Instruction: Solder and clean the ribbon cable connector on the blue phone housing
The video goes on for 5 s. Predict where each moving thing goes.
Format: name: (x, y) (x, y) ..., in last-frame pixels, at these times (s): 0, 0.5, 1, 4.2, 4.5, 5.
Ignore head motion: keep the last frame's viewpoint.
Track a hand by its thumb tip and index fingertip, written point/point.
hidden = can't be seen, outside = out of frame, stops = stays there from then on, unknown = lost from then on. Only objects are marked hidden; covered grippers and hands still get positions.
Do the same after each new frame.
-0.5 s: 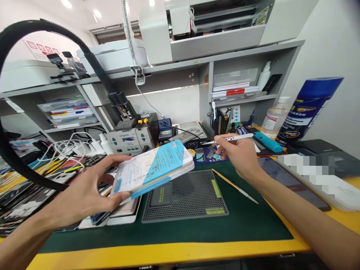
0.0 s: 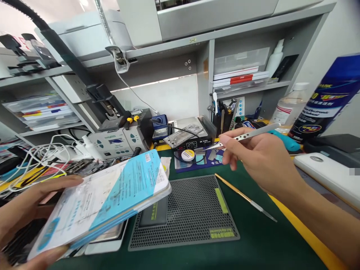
blue and white plastic case: (158, 203) (179, 208) (178, 229) stops
metal tweezers: (242, 137) (259, 128) (250, 132) hidden (240, 139) (229, 151)
blue phone housing with ribbon cable: (92, 223) (92, 223) (92, 223) (112, 199) (112, 198) (156, 188)
right hand: (219, 135)/(221, 150) (231, 124)/(229, 137) (233, 124)/(228, 133) unknown

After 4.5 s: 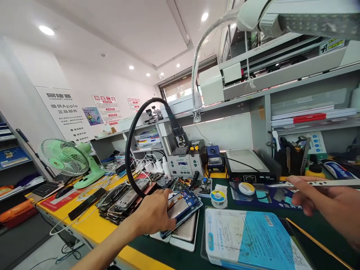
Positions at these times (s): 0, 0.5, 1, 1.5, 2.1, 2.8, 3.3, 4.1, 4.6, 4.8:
metal tweezers: (318, 184) (301, 192) (307, 220) (299, 220) (290, 214) (327, 215) (314, 212) (323, 204) (310, 206) (300, 217)
blue phone housing with ribbon cable: (180, 208) (227, 208) (248, 213) (247, 217) (245, 223) (241, 226) (241, 225) (239, 224) (240, 226) (238, 227)
left hand: (175, 216)/(172, 198) (207, 213)/(215, 195) (223, 215)/(235, 206) (234, 218)/(239, 214) (234, 212)/(241, 218) (231, 214)/(234, 225) (231, 211)/(231, 222) (233, 209)/(230, 222) (234, 212)/(231, 221) (235, 213)/(233, 220)
right hand: (287, 181)/(306, 200) (282, 192)/(277, 200) (265, 214)/(270, 229) (262, 216)/(272, 235) (259, 214)/(263, 224) (309, 193)/(289, 204) (283, 195)/(290, 221) (277, 193)/(285, 218) (274, 203)/(271, 212) (270, 210)/(268, 222)

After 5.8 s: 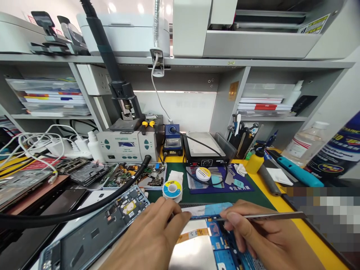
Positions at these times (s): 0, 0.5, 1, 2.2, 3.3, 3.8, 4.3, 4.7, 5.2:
metal tweezers: (262, 218) (266, 206) (278, 195) hidden hidden hidden (229, 199) stops
blue phone housing with ribbon cable: (202, 244) (201, 236) (200, 232) outside stops
solder wire spool: (172, 191) (172, 191) (172, 191) (215, 231) (230, 246) (225, 235) (224, 236) (222, 234) (224, 239)
left hand: (192, 259)/(192, 231) (186, 241)/(193, 214) (189, 239)/(194, 217) (239, 254)/(221, 203) outside/(231, 215) outside/(235, 215) outside/(228, 211) outside/(228, 210) outside/(230, 211)
right hand: (230, 212)/(243, 250) (238, 203)/(244, 237) (245, 188)/(240, 211) (244, 215)/(229, 216) (250, 247)/(244, 257) outside (256, 258)/(252, 269) (253, 255)/(253, 265) (258, 252)/(259, 269)

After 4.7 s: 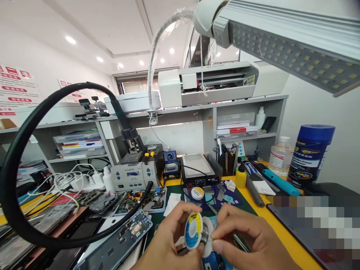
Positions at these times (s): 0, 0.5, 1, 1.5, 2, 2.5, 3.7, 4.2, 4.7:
solder wire spool: (198, 232) (196, 232) (192, 232) (194, 237) (195, 237) (195, 237) hidden hidden (188, 221)
left hand: (203, 261)/(202, 215) (202, 256)/(200, 214) (187, 254)/(199, 214) (183, 256)/(201, 216) (185, 251)/(201, 220) (185, 251)/(200, 217) unknown
right hand: (213, 241)/(212, 247) (217, 239)/(216, 248) (217, 233)/(213, 238) (221, 235)/(217, 236) (223, 234)/(219, 240) (225, 236)/(220, 242) (210, 260)/(215, 251) (207, 257)/(203, 222) (203, 247)/(191, 209)

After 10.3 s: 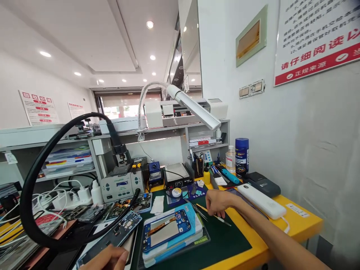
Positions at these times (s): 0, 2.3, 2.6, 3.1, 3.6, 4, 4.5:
gold-handled small brush: (214, 214) (204, 171) (201, 172) (202, 174) (201, 174) (198, 180) (189, 189)
black soldering iron: hidden hidden hidden (157, 163) (155, 151) (158, 176) (159, 184)
right hand: (202, 211)/(202, 209) (199, 172)/(197, 175) (195, 171)/(194, 173) (197, 173)/(198, 180) (196, 172)/(201, 181) (193, 177)/(199, 187) (182, 189)/(186, 197)

